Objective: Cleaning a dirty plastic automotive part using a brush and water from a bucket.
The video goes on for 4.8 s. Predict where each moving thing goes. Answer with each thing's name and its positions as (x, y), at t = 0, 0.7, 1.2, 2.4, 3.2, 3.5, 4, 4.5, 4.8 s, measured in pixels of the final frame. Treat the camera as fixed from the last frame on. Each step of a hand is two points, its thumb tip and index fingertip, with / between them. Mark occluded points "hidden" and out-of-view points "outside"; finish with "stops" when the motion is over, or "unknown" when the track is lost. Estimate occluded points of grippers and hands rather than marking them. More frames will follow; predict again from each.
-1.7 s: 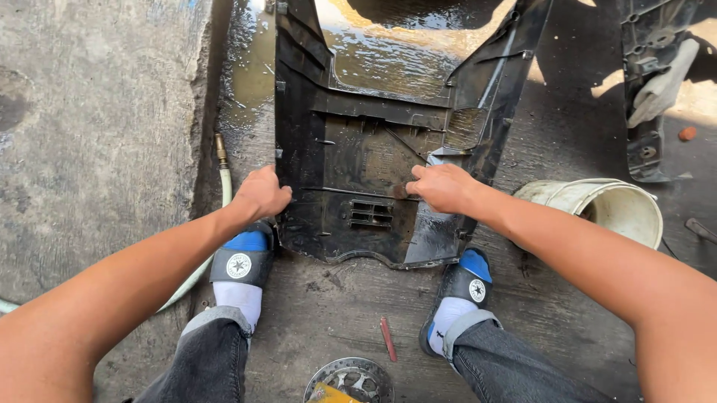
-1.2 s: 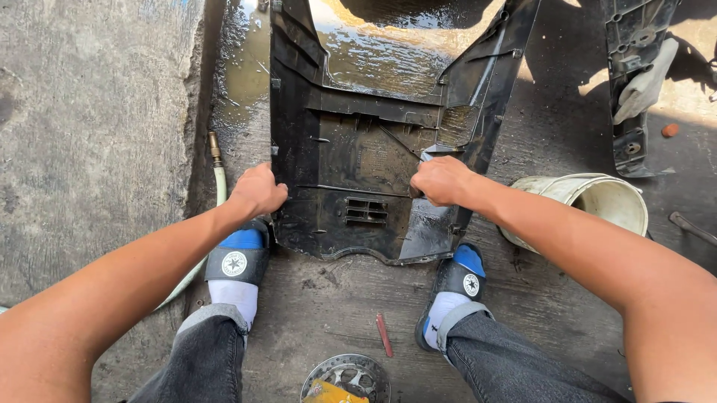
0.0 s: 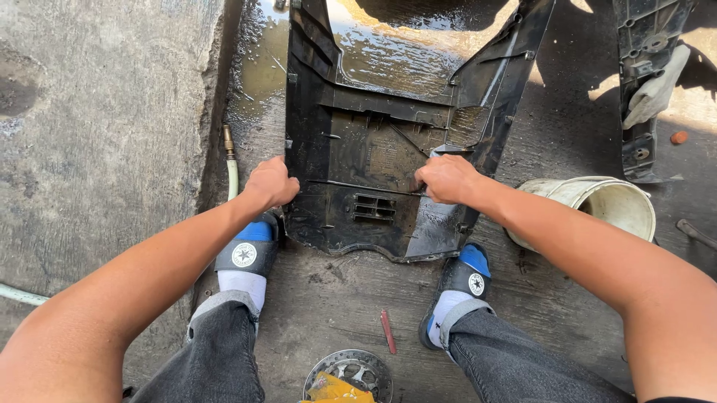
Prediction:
small dark-handled brush: (421, 184) (416, 181) (432, 168) (429, 174) (426, 176) (422, 179) (419, 168) (415, 161) (413, 159)
right hand: (431, 184)/(422, 184) (429, 184)/(420, 185) (445, 177)/(438, 177) (444, 179)/(435, 179) (442, 179)/(430, 179) (437, 178)/(424, 179) (434, 172)/(424, 171) (431, 169)/(419, 169) (428, 168)/(416, 168)

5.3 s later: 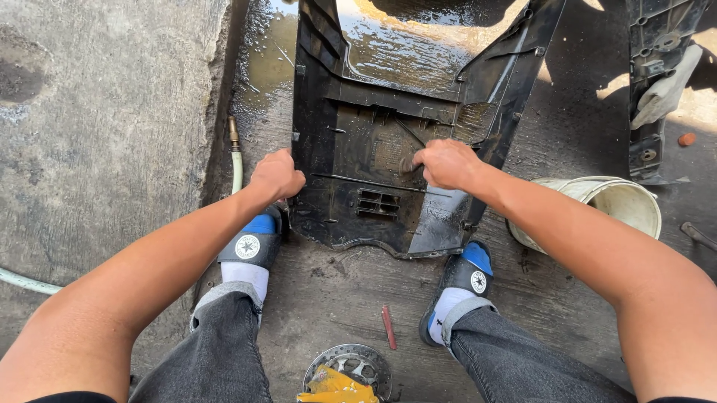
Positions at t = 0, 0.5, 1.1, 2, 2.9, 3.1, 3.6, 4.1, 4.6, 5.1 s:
small dark-handled brush: (414, 163) (415, 166) (414, 151) (410, 150) (405, 144) (400, 160) (395, 164) (391, 151) (385, 146) (391, 143)
right hand: (432, 166)/(419, 166) (432, 164)/(416, 166) (430, 157)/(419, 157) (425, 157)/(413, 156) (421, 154)/(405, 153) (415, 161)/(401, 161) (412, 161)/(397, 161) (408, 154)/(395, 153) (402, 152)/(390, 153) (408, 147)/(398, 147)

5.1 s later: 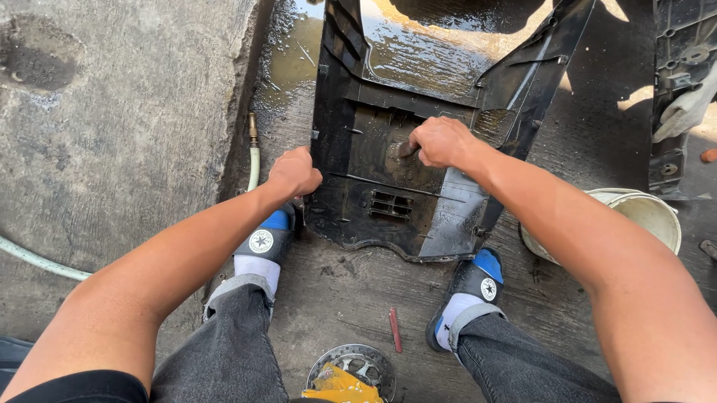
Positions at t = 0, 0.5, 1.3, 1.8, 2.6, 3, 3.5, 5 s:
small dark-handled brush: (408, 147) (415, 147) (410, 150) (403, 148) (407, 148) (400, 156) (400, 158) (430, 182)
right hand: (424, 151)/(414, 151) (428, 149)/(423, 150) (422, 155)/(424, 154) (418, 151)/(415, 151) (417, 159)/(418, 160) (418, 160)/(420, 162) (417, 162)/(414, 164) (444, 175)/(436, 178)

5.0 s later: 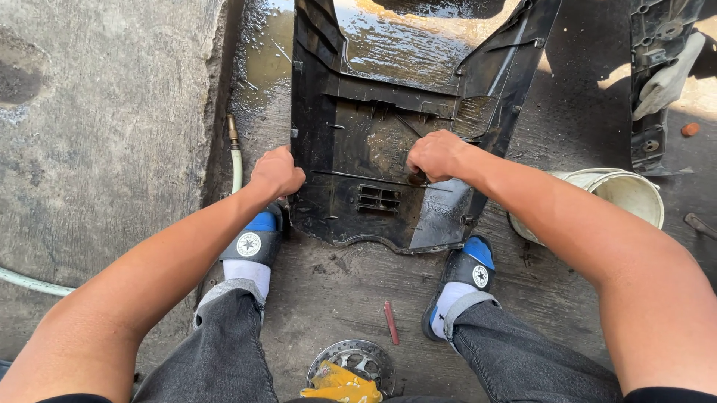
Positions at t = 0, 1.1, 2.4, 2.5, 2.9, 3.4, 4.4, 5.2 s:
small dark-handled brush: (417, 176) (442, 159) (454, 141) (447, 134) (432, 124) (432, 116) (430, 158) (436, 140)
left hand: (296, 169)/(292, 166) (297, 168)/(293, 164) (317, 95)/(335, 56) (313, 92)/(329, 54) (324, 89)/(324, 76) (327, 92)/(327, 78) stops
right hand: (430, 167)/(422, 171) (456, 163)/(449, 153) (451, 145)/(448, 133) (442, 138)/(440, 125) (433, 127)/(428, 116) (432, 119)/(427, 108) (431, 160)/(427, 150) (434, 143)/(430, 134)

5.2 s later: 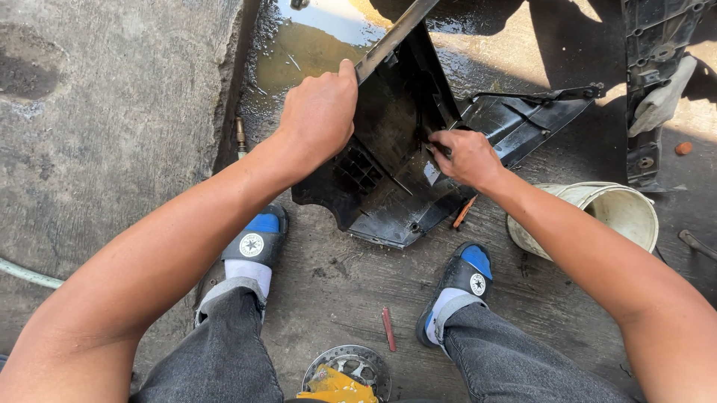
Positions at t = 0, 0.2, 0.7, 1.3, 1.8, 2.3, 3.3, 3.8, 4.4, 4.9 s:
black plastic fairing panel with vent: (408, 129) (405, 129) (403, 129) (426, 127) (428, 124) (400, 131) stops
small dark-handled brush: (439, 147) (435, 157) (434, 153) (438, 134) (444, 137) (423, 140) (411, 132) (403, 126) (402, 124) (416, 132)
left hand: (336, 102)/(335, 81) (334, 101)/(335, 83) (330, 103)/(331, 77) (317, 114)/(324, 83) (316, 120)/(325, 92) (297, 164)/(295, 151) (297, 173)/(294, 151) (296, 174)/(293, 149) (294, 175)/(293, 152) (296, 175)/(290, 147)
right hand: (437, 150)/(433, 141) (436, 158)/(431, 150) (436, 159)/(430, 148) (433, 141)/(429, 134) (438, 145)/(435, 139) (419, 145)/(415, 138) (412, 140)/(410, 140) (402, 136)/(400, 136) (397, 131)/(395, 123) (411, 137)/(409, 129)

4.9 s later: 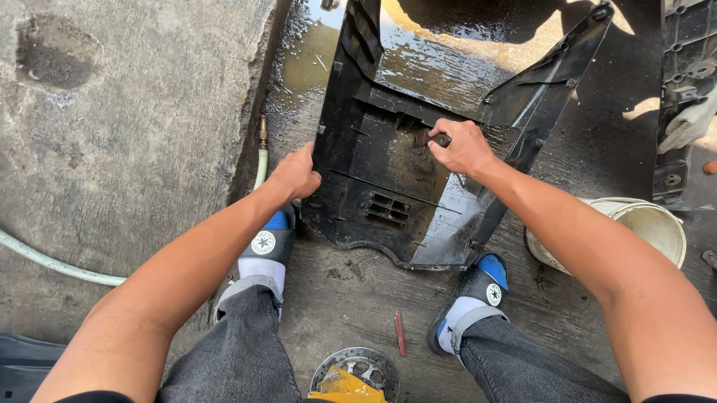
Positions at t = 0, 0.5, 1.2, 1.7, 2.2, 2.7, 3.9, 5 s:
small dark-handled brush: (438, 140) (421, 137) (419, 133) (423, 148) (405, 153) (398, 140) (383, 136) (393, 150)
left hand: (315, 176)/(311, 148) (316, 174)/(312, 148) (319, 178)/(316, 151) (320, 185)/(317, 163) (319, 181)/(316, 162) (318, 184)/(313, 160) (317, 185)/(313, 165) (321, 178)/(306, 142)
right hand: (432, 145)/(430, 137) (424, 150)/(425, 147) (422, 149)/(425, 151) (425, 158)/(421, 144) (401, 165)/(401, 153) (378, 153)/(383, 151) (361, 145)/(372, 137) (375, 172)/(383, 166)

